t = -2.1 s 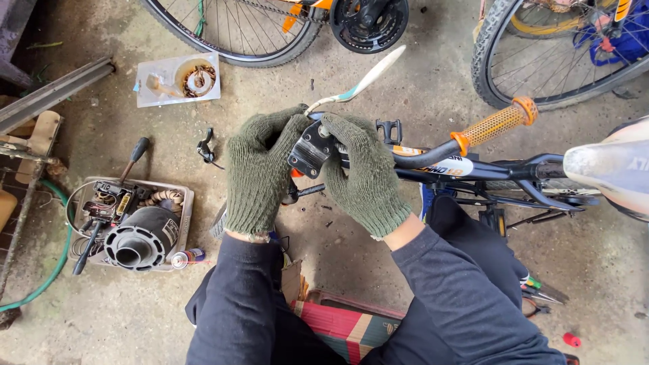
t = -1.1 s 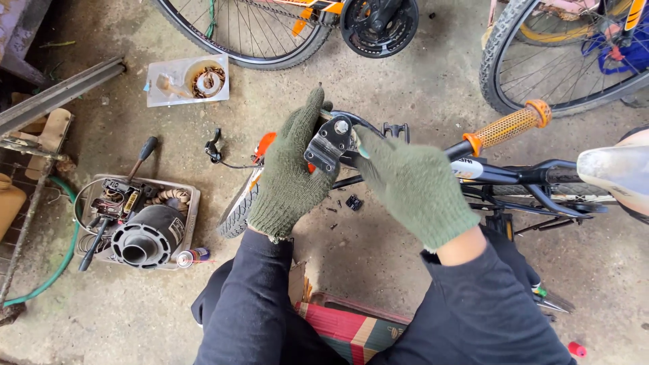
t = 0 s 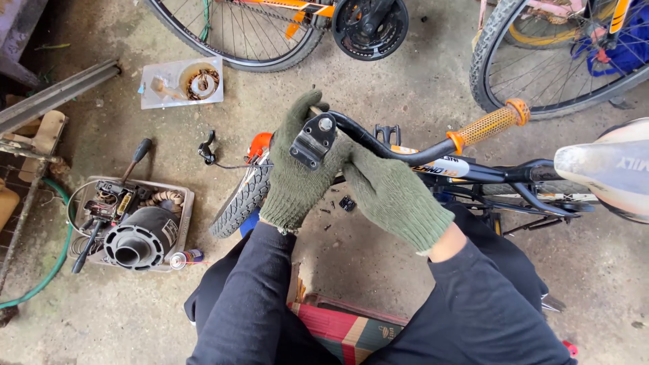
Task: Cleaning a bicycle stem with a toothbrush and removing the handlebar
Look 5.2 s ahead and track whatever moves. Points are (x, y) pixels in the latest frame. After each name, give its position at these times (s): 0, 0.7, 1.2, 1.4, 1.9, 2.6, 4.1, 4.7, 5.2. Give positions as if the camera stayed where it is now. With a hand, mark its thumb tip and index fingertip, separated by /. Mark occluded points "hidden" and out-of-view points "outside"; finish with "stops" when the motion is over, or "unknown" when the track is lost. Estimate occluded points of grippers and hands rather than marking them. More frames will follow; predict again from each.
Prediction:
white and green toothbrush: hidden (356, 159) (347, 156) (347, 164) (341, 173) hidden (342, 160) (345, 156) (341, 151)
left hand: (347, 142)/(318, 96) (341, 130)/(333, 114) (328, 140)/(316, 93) (324, 131)/(315, 91) (319, 130)/(312, 89) (319, 131)/(313, 86) (313, 129)/(313, 91) (298, 126)/(303, 97) (321, 122)/(320, 93)
right hand: (361, 174)/(342, 155) (359, 172)/(348, 130) (345, 167)/(340, 126) (339, 175)/(339, 130) (329, 187)/(339, 141) (328, 165)/(336, 120) (330, 167)/(337, 127) (338, 169)/(337, 146) (335, 162)/(338, 129)

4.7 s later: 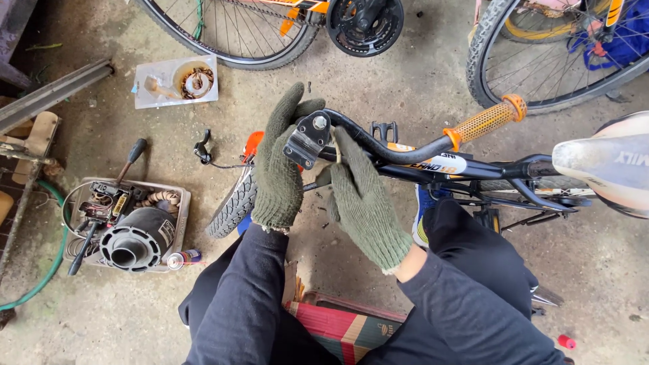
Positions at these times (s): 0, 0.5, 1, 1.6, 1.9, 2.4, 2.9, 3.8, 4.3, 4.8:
white and green toothbrush: (338, 154) (334, 149) (316, 105) (335, 156) (313, 106) (330, 150) (330, 155) (334, 162) (335, 163) (342, 155)
small black bicycle with orange fork: (479, 170) (474, 169) (474, 168) (477, 169) (473, 168) (470, 169) (464, 168) (472, 166) (463, 167) (459, 169)
left hand: (290, 124)/(295, 95) (312, 120)/(311, 91) (265, 140)/(298, 81) (296, 130)/(301, 85) (285, 130)/(299, 84) (285, 129)/(299, 84) (294, 130)/(300, 88) (315, 125)/(314, 95) (285, 132)/(316, 100) (297, 129)/(312, 95)
right hand: (331, 167)/(330, 143) (328, 160)/(330, 127) (328, 151)/(323, 115) (333, 176)/(334, 135) (328, 154)/(326, 116) (325, 162)/(326, 124) (324, 168)/(329, 130) (331, 176)/(335, 137) (332, 181)/(332, 146) (344, 174)/(335, 134)

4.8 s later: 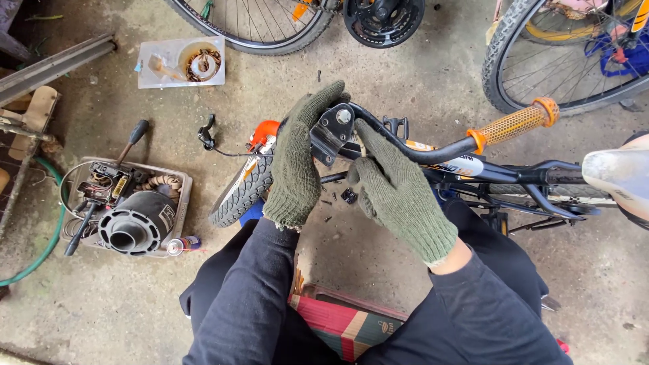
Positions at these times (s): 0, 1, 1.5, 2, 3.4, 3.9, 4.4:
white and green toothbrush: (362, 150) (357, 147) (353, 145) (349, 142) (333, 130) (339, 131) (328, 143)
left hand: (322, 122)/(339, 85) (327, 120)/(337, 79) (318, 115)/(335, 77) (327, 117)/(332, 78) (307, 108)/(343, 89) (324, 115)/(346, 93) (330, 119)/(349, 99)
right hand: (363, 171)/(356, 128) (352, 160)/(356, 118) (347, 149)/(354, 110) (339, 176)/(350, 135) (343, 175)/(335, 143) (349, 172)/(341, 129) (350, 177)/(341, 144)

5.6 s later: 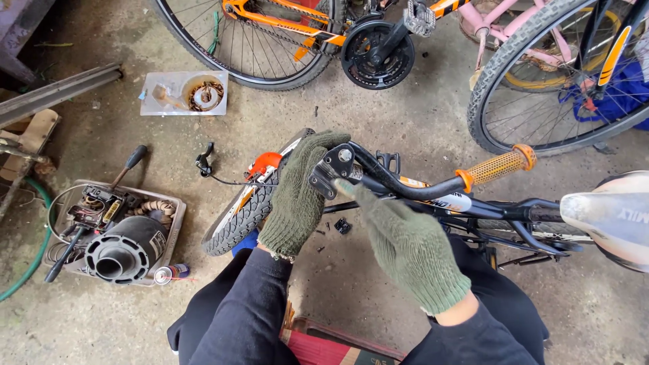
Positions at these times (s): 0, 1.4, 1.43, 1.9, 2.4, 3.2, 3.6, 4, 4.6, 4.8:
white and green toothbrush: (345, 189) (350, 185) (354, 184) (336, 187) (319, 217) (337, 198) (305, 176) (303, 160) (312, 154) (305, 144)
left hand: (328, 158)/(345, 137) (303, 147)/(314, 127) (303, 147)/(313, 127) (277, 147)/(290, 137) (274, 155)/(289, 144) (290, 156)/(296, 148) (316, 184)/(299, 162) (304, 176)/(298, 147) (312, 172)/(310, 139) (300, 177)/(301, 145)
right hand: (356, 228)/(356, 198) (352, 216)/(353, 180) (350, 213)/(355, 178) (351, 221)/(345, 191) (326, 233)/(320, 237) (331, 196)/(344, 183) (326, 190)/(329, 167) (309, 233)/(316, 195) (341, 234)/(340, 228) (328, 247)/(333, 235)

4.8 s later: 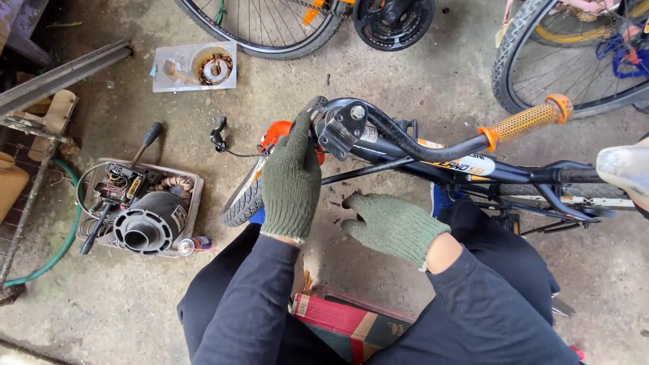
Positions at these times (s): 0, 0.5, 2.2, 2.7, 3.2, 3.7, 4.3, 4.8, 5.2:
white and green toothbrush: (313, 109) (338, 215) (369, 176) (372, 150) (384, 154) (394, 157) (576, 142) (541, 99) (581, 78)
black handlebar with orange grips: (392, 131) (392, 131) (392, 131) (392, 131) (392, 131) (392, 131) (390, 133) (388, 127) (394, 115)
small black bicycle with orange fork: (506, 172) (506, 172) (506, 172) (500, 178) (501, 175) (500, 173) (465, 185) stops
left hand: (310, 145)/(309, 110) (327, 167)/(314, 130) (341, 168)/(329, 146) (333, 140)/(326, 109) (342, 138)/(330, 110) (335, 136)/(323, 104) (306, 198)/(303, 171) (332, 191)/(317, 182) (323, 203)/(310, 195)
right hand: (341, 216)/(346, 206) (343, 190)/(344, 178) (405, 193)/(363, 179) (370, 162)/(365, 138) (381, 168)/(382, 142) (401, 182)/(393, 154) (540, 136)/(565, 132) (512, 120)/(507, 166) (547, 107)/(510, 123)

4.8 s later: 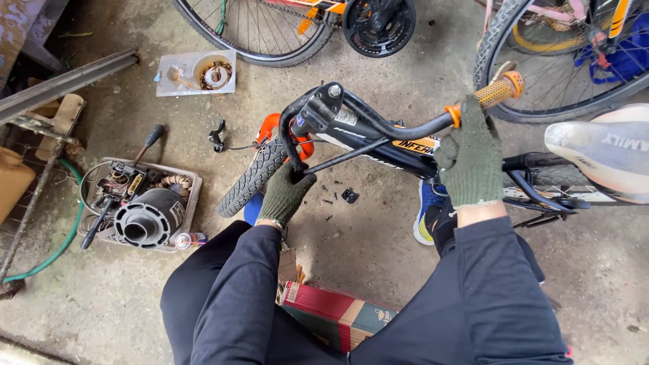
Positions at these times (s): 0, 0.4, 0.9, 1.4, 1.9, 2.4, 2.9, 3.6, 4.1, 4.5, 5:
white and green toothbrush: (497, 77) (523, 53) (550, 103) (526, 216) (543, 295) (348, 228) (343, 225) (293, 284) (289, 295) (288, 284) (293, 292)
black handlebar with orange grips: (369, 112) (370, 97) (376, 108) (395, 196) (432, 216) (446, 211) (432, 209) (397, 183) (393, 179) stops
left hand: (319, 175)/(306, 167) (309, 182)/(298, 175) (275, 236)/(268, 217) (280, 292)/(264, 290) (333, 281)/(307, 270) (340, 287)/(327, 259) (282, 273)/(278, 266) (243, 244)/(242, 266) (244, 240)/(238, 261) (247, 239)/(240, 254) (247, 253)/(231, 247)
right hand: (474, 97)/(472, 140) (497, 80)/(470, 98) (562, 136)/(531, 128) (537, 235)/(506, 226) (526, 302)/(519, 301) (349, 250)/(359, 234) (352, 247)/(354, 209) (314, 322)/(301, 285) (304, 336)/(298, 299) (299, 323)/(292, 288) (306, 326)/(300, 286)

